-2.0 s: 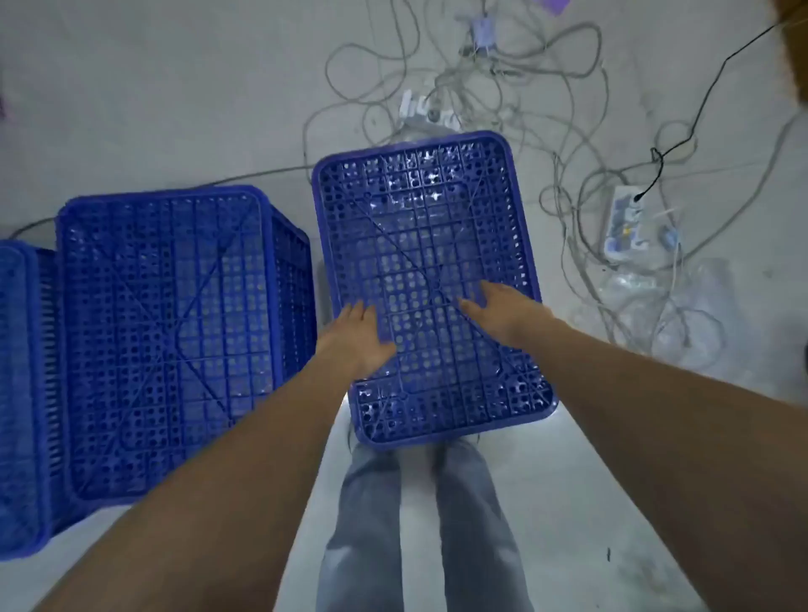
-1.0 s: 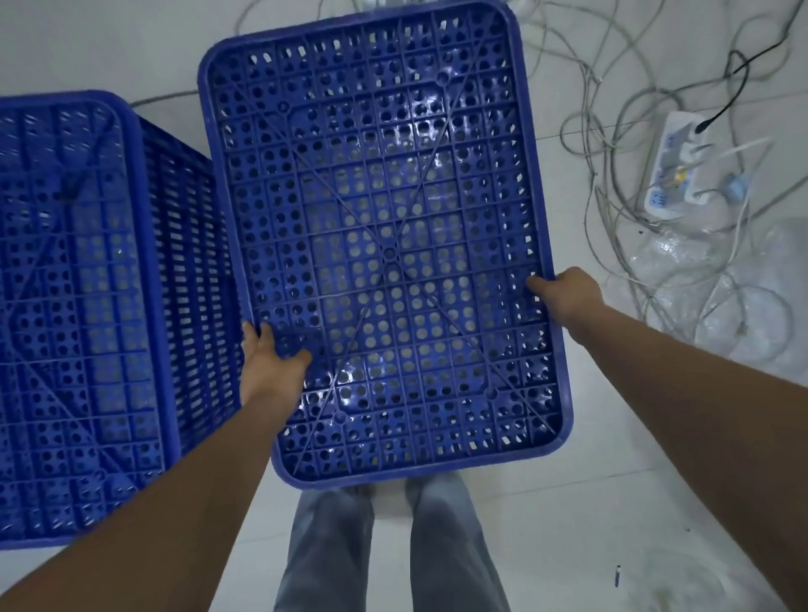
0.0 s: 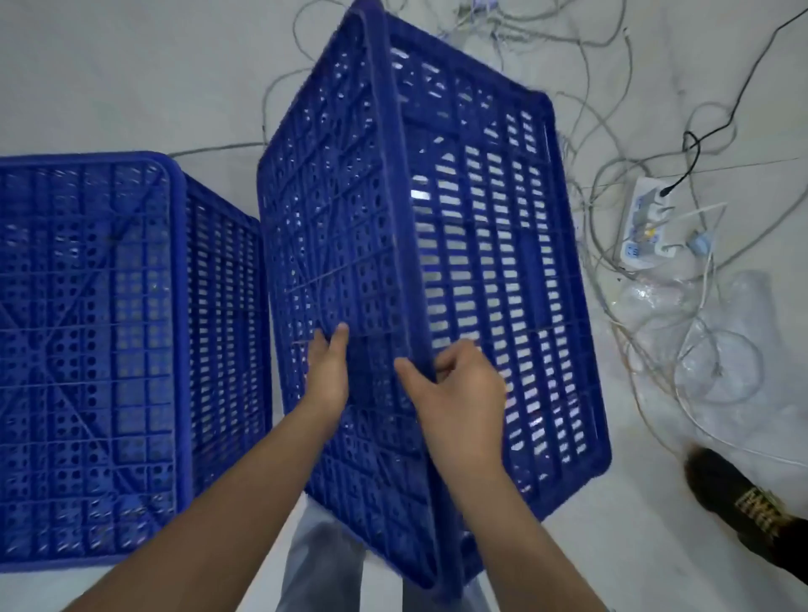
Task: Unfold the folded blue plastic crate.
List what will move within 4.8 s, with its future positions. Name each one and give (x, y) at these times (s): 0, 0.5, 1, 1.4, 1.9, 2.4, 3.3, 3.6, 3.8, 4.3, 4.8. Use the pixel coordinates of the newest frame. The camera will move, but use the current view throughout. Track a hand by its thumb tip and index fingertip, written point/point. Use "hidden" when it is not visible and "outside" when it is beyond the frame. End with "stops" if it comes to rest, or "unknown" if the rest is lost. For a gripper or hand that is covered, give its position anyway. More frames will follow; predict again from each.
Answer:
blue plastic crate: (423, 297) (391, 312) (373, 318) (372, 316) (433, 323) (506, 321) (531, 321) (487, 323) (444, 325) (378, 332) (378, 323)
left hand: (342, 312)/(320, 324) (296, 313)/(278, 299) (284, 354)/(284, 341) (281, 349)/(242, 339) (335, 334)/(311, 314) (398, 330)/(378, 294) (413, 353)/(401, 295) (358, 361)/(345, 304) (305, 367)/(296, 309) (375, 316)/(338, 282) (345, 328)/(306, 279)
right hand: (397, 354)/(434, 376) (270, 379)/(284, 386) (499, 307)/(532, 296) (508, 305)/(509, 347) (566, 336)/(557, 373) (629, 327)/(616, 348) (656, 321)/(651, 334) (623, 323)/(613, 347) (566, 337)/(566, 360) (346, 365)/(358, 370) (501, 366)/(506, 357)

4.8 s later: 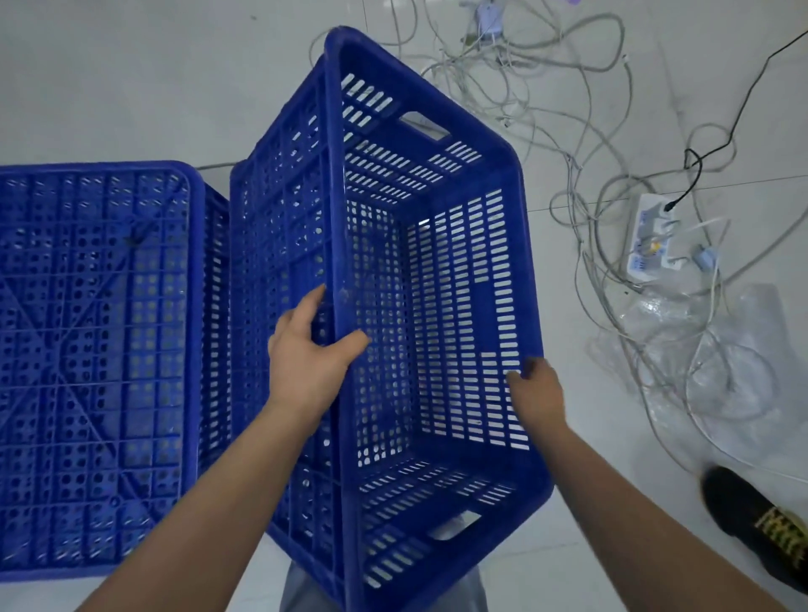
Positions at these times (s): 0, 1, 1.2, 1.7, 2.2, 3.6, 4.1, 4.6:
blue plastic crate: (389, 326) (428, 327) (427, 325) (429, 330) (421, 330) (430, 347) (437, 343) (438, 356)
left hand: (358, 326)/(320, 278) (321, 343)/(308, 324) (319, 341)/(306, 328) (296, 318)/(288, 263) (298, 349)/(270, 306) (393, 477)/(357, 463) (435, 546)/(430, 487) (445, 490)/(415, 506)
right hand: (512, 371)/(517, 363) (572, 404)/(584, 400) (570, 403)/(588, 396) (562, 465)/(604, 456) (607, 427)/(619, 405) (554, 271)/(575, 237) (516, 244)/(529, 210) (515, 260)/(521, 218)

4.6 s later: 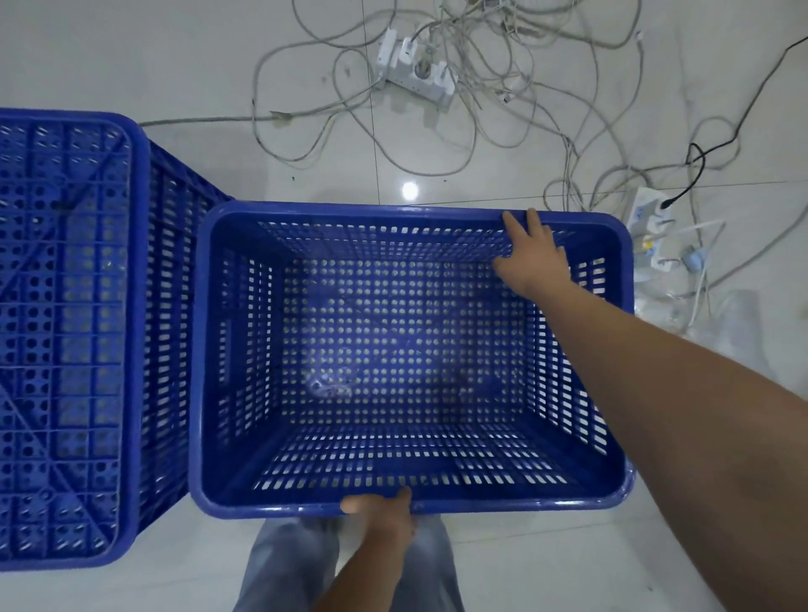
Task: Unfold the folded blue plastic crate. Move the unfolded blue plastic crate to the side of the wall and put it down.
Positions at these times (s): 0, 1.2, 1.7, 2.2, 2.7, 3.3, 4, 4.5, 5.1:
blue plastic crate: (410, 353) (407, 361) (434, 402) hidden hidden hidden hidden hidden hidden
left hand: (409, 492)/(377, 504) (211, 335)/(194, 346) outside unknown
right hand: (500, 257)/(510, 210) (620, 355)/(624, 362) outside unknown

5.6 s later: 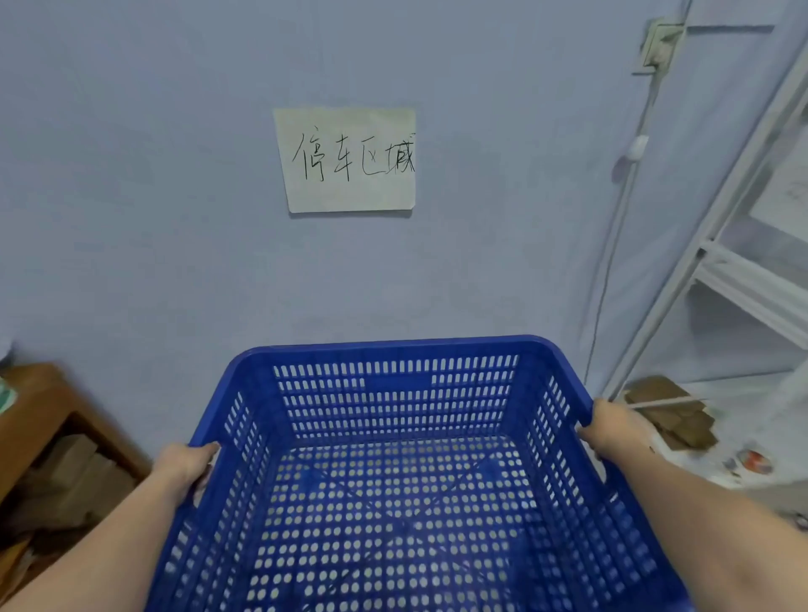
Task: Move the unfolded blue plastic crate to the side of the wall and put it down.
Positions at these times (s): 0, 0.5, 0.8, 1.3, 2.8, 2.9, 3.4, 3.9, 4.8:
blue plastic crate: (404, 495) (400, 487) (398, 510) (400, 570) (382, 533) (380, 534) (394, 515) stops
left hand: (212, 450)/(208, 475) (246, 414)/(243, 426) (266, 436)/(271, 447) (280, 493)/(278, 506) (313, 462)/(305, 470) (313, 464)/(308, 469) (331, 473)/(318, 472) (410, 415)/(410, 401) outside
right hand: (582, 431)/(589, 426) (531, 399)/(541, 399) (515, 418)/(521, 422) (485, 457)/(498, 457) (463, 454)/(468, 458) (463, 455)/(470, 457) (452, 472)/(457, 468) (452, 434)/(462, 416) outside

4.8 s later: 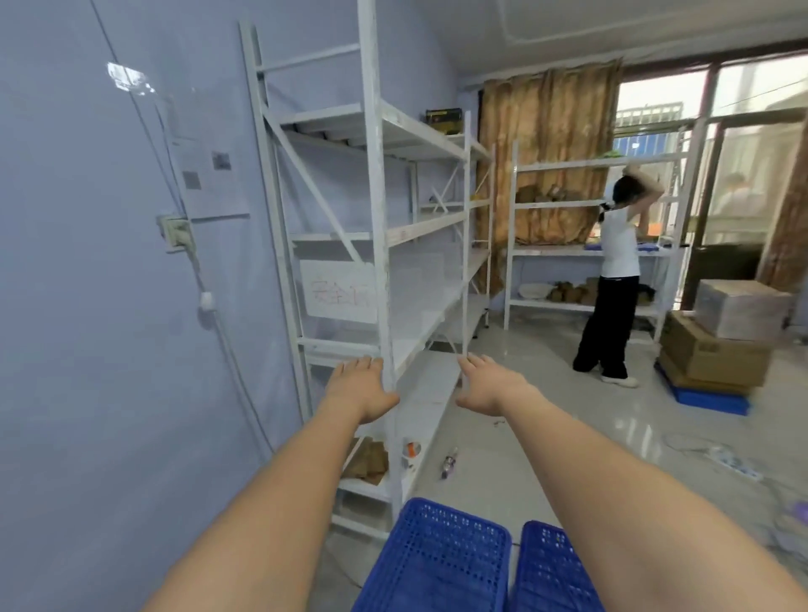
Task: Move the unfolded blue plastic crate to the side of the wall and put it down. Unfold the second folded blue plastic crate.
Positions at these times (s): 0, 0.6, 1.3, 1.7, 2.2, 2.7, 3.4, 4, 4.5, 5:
blue plastic crate: (555, 574) (555, 574) (555, 574) (555, 574) (555, 574) outside outside outside outside outside
left hand: (396, 390)/(379, 351) (693, 390)/(651, 350) (637, 378)/(616, 357) (641, 454)/(617, 430) outside outside outside outside outside outside
right hand: (455, 392)/(459, 351) (787, 409)/(785, 365) (713, 394)/(719, 368) (705, 474)/(708, 452) outside outside outside outside (608, 603)/outside outside

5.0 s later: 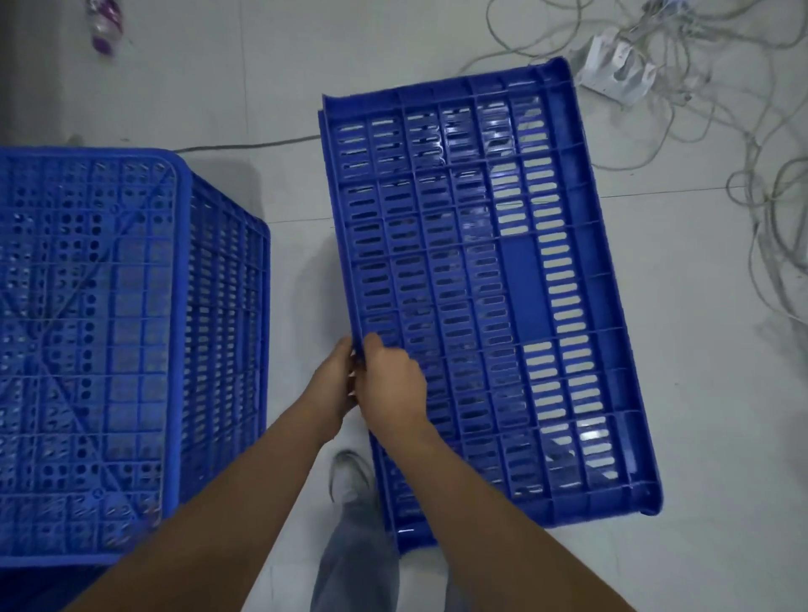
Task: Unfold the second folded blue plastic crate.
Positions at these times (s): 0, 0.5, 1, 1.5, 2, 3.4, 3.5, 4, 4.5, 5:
blue plastic crate: (480, 309) (515, 286) (700, 242) outside (664, 323) (504, 277) (479, 271) (428, 285) (427, 325) (406, 285)
left hand: (359, 333)/(385, 346) (374, 297)/(384, 302) (370, 291)/(366, 292) (402, 357)/(369, 312) (362, 352)/(334, 318) (366, 271)/(364, 286) (368, 258)/(367, 272) (366, 313)/(358, 294) (314, 330)/(303, 324) (286, 328)/(265, 312)
right hand: (367, 356)/(368, 341) (379, 327)/(376, 313) (604, 263)/(611, 241) (600, 289)/(597, 321) (580, 308)/(576, 352) (376, 363)/(373, 349) (365, 360)/(365, 349) (340, 357)/(347, 344) (453, 363)/(444, 356) (559, 382)/(571, 358)

